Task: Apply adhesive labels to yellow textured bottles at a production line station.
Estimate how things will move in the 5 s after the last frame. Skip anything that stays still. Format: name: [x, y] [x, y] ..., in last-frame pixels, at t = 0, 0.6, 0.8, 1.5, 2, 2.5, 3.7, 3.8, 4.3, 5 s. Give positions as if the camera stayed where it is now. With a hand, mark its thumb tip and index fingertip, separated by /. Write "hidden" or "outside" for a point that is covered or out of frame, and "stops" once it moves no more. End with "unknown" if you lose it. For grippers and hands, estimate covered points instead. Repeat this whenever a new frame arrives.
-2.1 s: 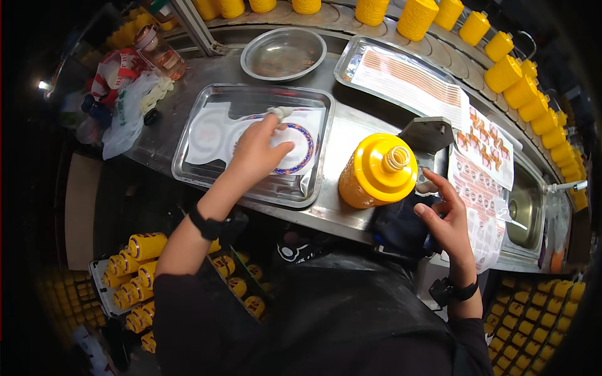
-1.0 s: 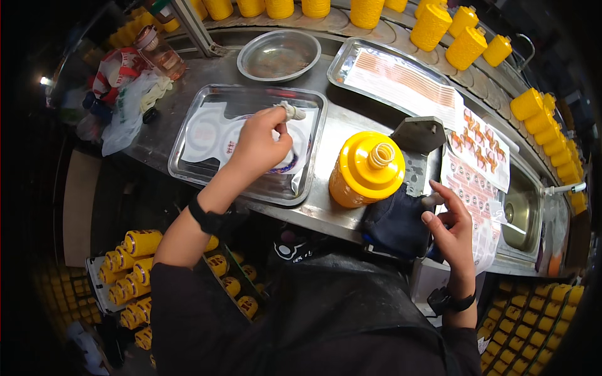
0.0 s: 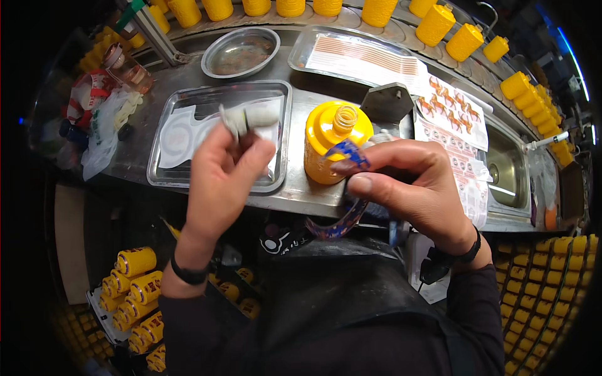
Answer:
blue patterned ring decal: [346, 193] [355, 185] [354, 155] [338, 150] [337, 147] [334, 148] [333, 149] [334, 149] [337, 151] [341, 148]
blue rubber scraper: [397, 228] [406, 226] hidden hidden hidden hidden hidden [380, 151] hidden hidden
left hand: [273, 152]/[275, 124] [319, 178]/[321, 147] [320, 156]/[309, 116] [325, 149]/[301, 97] [326, 145]/[305, 102] [313, 129]/[305, 97] [310, 124]/[309, 103] [308, 126]/[305, 102] [316, 145]/[313, 119] [344, 183]/[334, 171]
right hand: [350, 189]/[340, 174] [387, 174]/[391, 119] [373, 149]/[382, 106] [356, 150]/[356, 110] [353, 150]/[355, 106] [350, 153]/[355, 108] [349, 152]/[356, 108] [350, 152]/[357, 108] [349, 154]/[357, 109] [360, 142]/[356, 111]

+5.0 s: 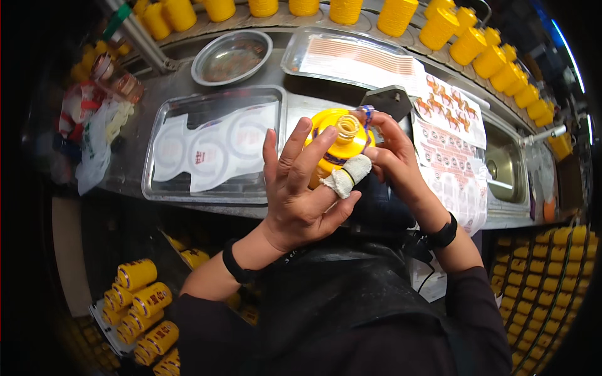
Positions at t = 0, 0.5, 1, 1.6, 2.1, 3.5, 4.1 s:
blue patterned ring decal: [342, 158] [339, 163] [340, 163] [337, 170] [345, 167] [342, 168] [351, 161]
left hand: [347, 194]/[336, 182] [340, 181]/[333, 110] [334, 171]/[324, 114] [331, 192]/[324, 114] [344, 176]/[330, 114] [337, 174]/[321, 116] [341, 174]/[326, 112]
right hand: [362, 151]/[356, 118] [365, 154]/[358, 117] [348, 168]/[351, 127] [360, 162]/[358, 127] [359, 160]/[359, 131] [356, 155]/[353, 135] [363, 135]/[356, 126]

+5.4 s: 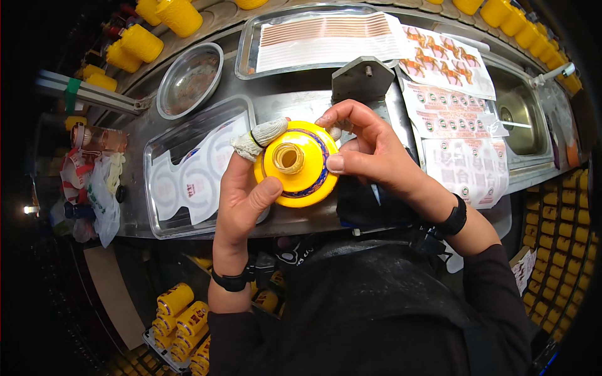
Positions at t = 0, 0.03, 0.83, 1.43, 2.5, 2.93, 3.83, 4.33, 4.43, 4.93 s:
yellow textured bottle: [296, 164] [296, 165] [296, 164] [297, 164] [298, 165] [301, 167] [313, 155] [302, 164] [301, 161] [320, 159]
blue patterned ring decal: [315, 183] [315, 184] [316, 183] [318, 184] [310, 193] [305, 192] [325, 171] [308, 180] [308, 178] [322, 170]
blue rubber scraper: [375, 193] [375, 193] [374, 194] [373, 151] [348, 216] hidden hidden hidden hidden hidden
left hand: [281, 184]/[274, 123] [282, 187]/[274, 124] [298, 194]/[278, 125] [305, 194]/[281, 123] [311, 210]/[283, 125] [324, 206]/[290, 132] [340, 176]/[274, 139] [284, 175]/[284, 125] [288, 177]/[285, 124] [344, 195]/[284, 133]
right hand: [327, 162]/[322, 122] [328, 162]/[322, 122] [327, 166]/[321, 122] [378, 135]/[374, 115] [366, 216]/[349, 196] [340, 168]/[326, 130] [331, 217]/[293, 193] [363, 207]/[358, 173] [366, 194]/[366, 149] [273, 144]/[271, 140]

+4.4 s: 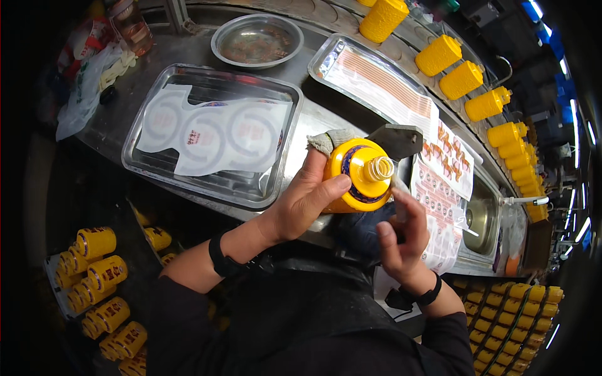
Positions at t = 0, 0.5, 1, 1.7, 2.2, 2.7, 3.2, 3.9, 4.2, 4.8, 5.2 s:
yellow textured bottle: [358, 176] [356, 181] [353, 170] [356, 173] [356, 175] [351, 174] [348, 178] [345, 174] [340, 156] [389, 206] [387, 196]
blue patterned ring decal: [357, 191] [353, 190] [348, 161] [347, 171] [347, 187] [346, 190] [346, 196] [338, 190] [339, 146] [403, 161] [401, 152]
left hand: [352, 182]/[352, 140] [359, 218]/[337, 145] [359, 212]/[335, 136] [359, 212]/[340, 140] [354, 212]/[352, 145] [333, 207]/[348, 134] [336, 217]/[334, 158] [355, 214]/[342, 154] [353, 184]/[325, 112] [416, 192]/[388, 168] [403, 179]/[384, 157]
right hand: [379, 224]/[398, 192] [371, 153]/[359, 147] [375, 207]/[369, 200] [358, 224]/[331, 189] [364, 243]/[368, 209] [364, 213]/[381, 147] [364, 223]/[387, 183] [371, 227]/[381, 201] [385, 206]/[400, 166] [378, 265]/[413, 210] [380, 254]/[414, 199]

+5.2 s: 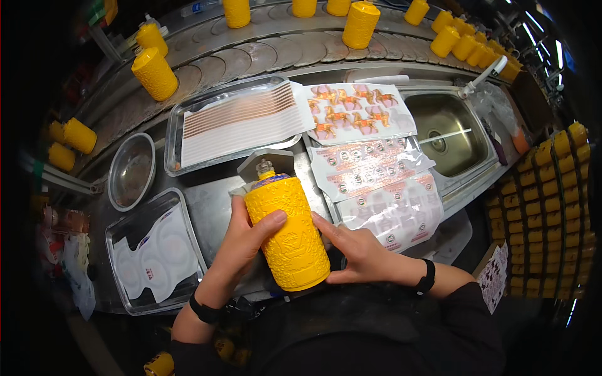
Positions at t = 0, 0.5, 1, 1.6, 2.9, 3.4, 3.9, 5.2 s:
horse decal: [383, 99] [388, 96] [390, 99] [425, 135] [288, 217] stops
blue rubber scraper: hidden [402, 139] [410, 115] [441, 149] [342, 250] [338, 246] stops
left hand: [281, 212]/[265, 192] [273, 225]/[255, 195] [272, 227]/[256, 197] [271, 226]/[256, 196] [273, 215]/[252, 184] [273, 219]/[253, 187] stops
right hand: [329, 276]/[316, 214] [389, 111]/[393, 107] [398, 101]/[405, 102] [431, 135]/[436, 135] [318, 215]/[318, 209] [306, 212]/[315, 195] stops

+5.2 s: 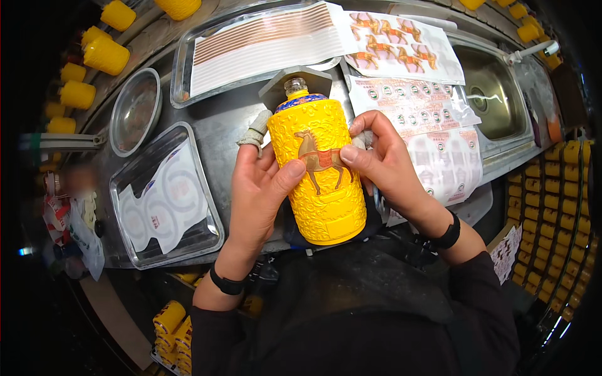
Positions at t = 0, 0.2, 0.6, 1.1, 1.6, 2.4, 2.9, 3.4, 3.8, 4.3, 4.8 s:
blue patterned ring decal: [301, 101] [300, 101] [300, 101] [298, 101] [298, 100] [302, 100] [300, 103] [289, 103] [304, 101] [301, 100] [297, 101]
horse decal: [322, 161] [320, 161] [317, 160] [312, 161] [310, 163] [317, 160] [321, 161] [323, 158] [329, 155] [317, 147] [319, 158]
blue rubber scraper: [378, 198] [376, 198] [376, 200] [378, 200] [379, 201] [377, 169] [375, 142] [326, 96] [325, 193] [319, 198] [347, 187]
left hand: [301, 161]/[278, 123] [302, 163]/[278, 125] [299, 161]/[278, 122] [301, 169]/[275, 125] [298, 169]/[274, 125] [302, 167]/[278, 123] [302, 174]/[276, 122] [304, 172]/[280, 122] [291, 164]/[281, 124] [283, 158]/[284, 126] [291, 161]/[283, 124]
right hand: [345, 152]/[353, 134] [342, 150]/[352, 131] [343, 156]/[352, 134] [340, 180]/[351, 137] [339, 164]/[346, 134] [347, 170]/[352, 139] [364, 150]/[376, 107] [321, 114]/[309, 91] [345, 214]/[333, 205] [319, 208]/[306, 193] [361, 202]/[350, 192]

